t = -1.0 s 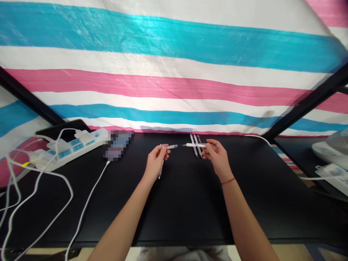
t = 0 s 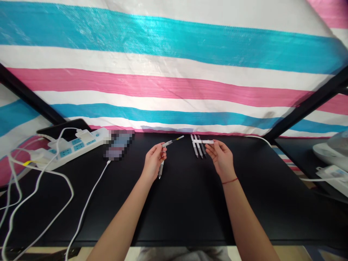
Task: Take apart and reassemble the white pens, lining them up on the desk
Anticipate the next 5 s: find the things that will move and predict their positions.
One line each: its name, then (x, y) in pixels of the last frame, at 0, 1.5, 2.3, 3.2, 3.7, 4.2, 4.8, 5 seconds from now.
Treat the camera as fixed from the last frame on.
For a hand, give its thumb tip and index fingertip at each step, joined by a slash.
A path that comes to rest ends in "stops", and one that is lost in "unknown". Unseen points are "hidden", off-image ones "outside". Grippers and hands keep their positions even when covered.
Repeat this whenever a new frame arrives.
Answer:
white pen with gray grip: (182, 138) (189, 145) (189, 147) stops
left hand: (163, 145)/(164, 144) (167, 147)/(169, 146) (169, 148)/(170, 147) (171, 149)/(173, 149) stops
right hand: (216, 142)/(214, 141) (214, 142)/(212, 142) (211, 143)/(209, 142) (206, 145)/(204, 145) stops

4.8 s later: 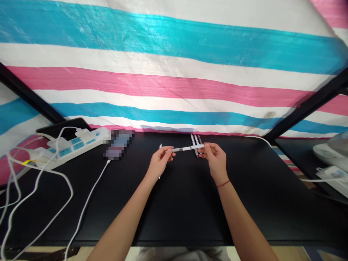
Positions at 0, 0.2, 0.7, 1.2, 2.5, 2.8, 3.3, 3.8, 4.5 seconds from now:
right hand: (207, 145)/(205, 145) (207, 145)/(205, 145) (206, 146)/(203, 143) (203, 147)/(201, 144) (200, 151)/(199, 150) (200, 150)/(199, 150) (202, 149)/(201, 147) (201, 150)/(196, 151) (198, 153)/(197, 152)

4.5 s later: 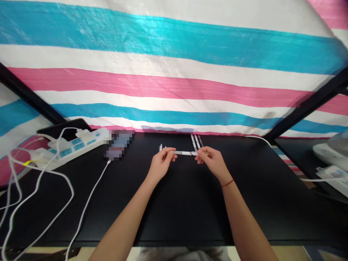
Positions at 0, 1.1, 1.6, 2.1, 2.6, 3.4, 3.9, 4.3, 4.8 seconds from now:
white pen with gray grip: (186, 153) (195, 155) (194, 154) (194, 157) (192, 159) (192, 161) stops
left hand: (173, 151)/(175, 150) (192, 171)/(192, 162) (192, 168)/(193, 168) (193, 168)/(195, 167) stops
right hand: (198, 153)/(197, 152) (197, 151)/(203, 139) (193, 154)/(200, 140) (193, 155)/(198, 144) stops

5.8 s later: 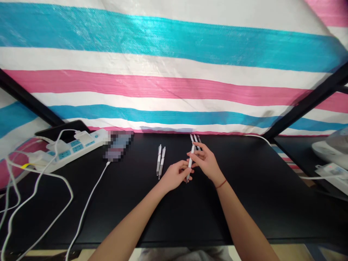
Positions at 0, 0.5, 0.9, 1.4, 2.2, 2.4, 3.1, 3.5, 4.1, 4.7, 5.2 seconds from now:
white pen with gray grip: (190, 162) (174, 146) (200, 140) (202, 145) (201, 140) stops
white pen with gray grip: (162, 162) (162, 162) (162, 162) (164, 159) (167, 156) (179, 157) (184, 157) (183, 155) (183, 150) stops
left hand: (193, 169)/(193, 168) (180, 155)/(177, 155) (178, 155)/(177, 150) (173, 153)/(172, 149) (168, 157)/(166, 159) (177, 159)/(178, 159) (179, 158)/(181, 164) (176, 157)/(177, 163) (171, 151)/(173, 149) stops
right hand: (191, 155)/(193, 144) (181, 163)/(179, 161) (201, 151)/(201, 153) (207, 151)/(206, 154) (202, 150)/(202, 149) (193, 152)/(192, 147) (197, 149)/(198, 157) (195, 153)/(193, 154) (200, 148)/(197, 147) (202, 146)/(202, 146) (202, 146)/(202, 155)

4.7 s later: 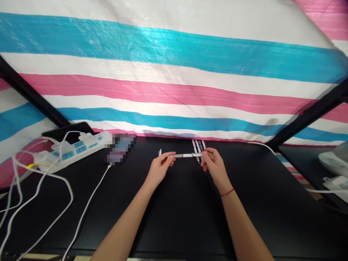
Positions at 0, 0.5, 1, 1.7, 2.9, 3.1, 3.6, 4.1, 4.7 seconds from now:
left hand: (174, 157)/(175, 153) (173, 156)/(175, 154) (172, 155)/(174, 153) (173, 156)/(175, 154) (172, 155)/(174, 153) (171, 154)/(173, 153) (165, 152)/(168, 152) stops
right hand: (204, 153)/(204, 152) (205, 152)/(204, 161) (204, 154)/(204, 161) (205, 152)/(202, 158) (205, 154)/(204, 156) (206, 153)/(205, 153) (215, 150)/(216, 149) (214, 150)/(214, 149) (211, 151)/(212, 150)

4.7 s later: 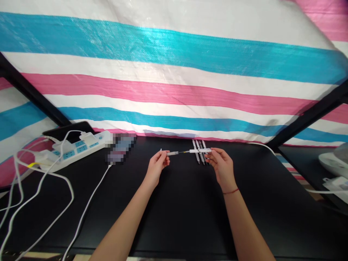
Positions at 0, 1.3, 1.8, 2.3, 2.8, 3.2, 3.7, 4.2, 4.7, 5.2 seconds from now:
white pen with gray grip: (188, 152) (186, 155) (186, 154) (186, 154) (186, 155) (186, 155) (187, 155) (186, 155) (188, 155) (200, 163)
left hand: (167, 152)/(170, 152) (172, 154)/(174, 154) (172, 154)/(174, 154) (172, 154)/(174, 154) (172, 154)/(174, 154) (172, 154)/(174, 154) (172, 154)/(174, 154) (172, 154)/(174, 154) (175, 156)/(176, 155) (190, 174)/(189, 174)
right hand: (212, 151)/(212, 150) (206, 152)/(205, 153) (206, 154)/(203, 153) (205, 153)/(204, 154) (206, 153)/(204, 154) (205, 154)/(204, 155) (206, 152)/(204, 155) (205, 154)/(203, 151) (204, 153)/(204, 151) (202, 155)/(211, 148)

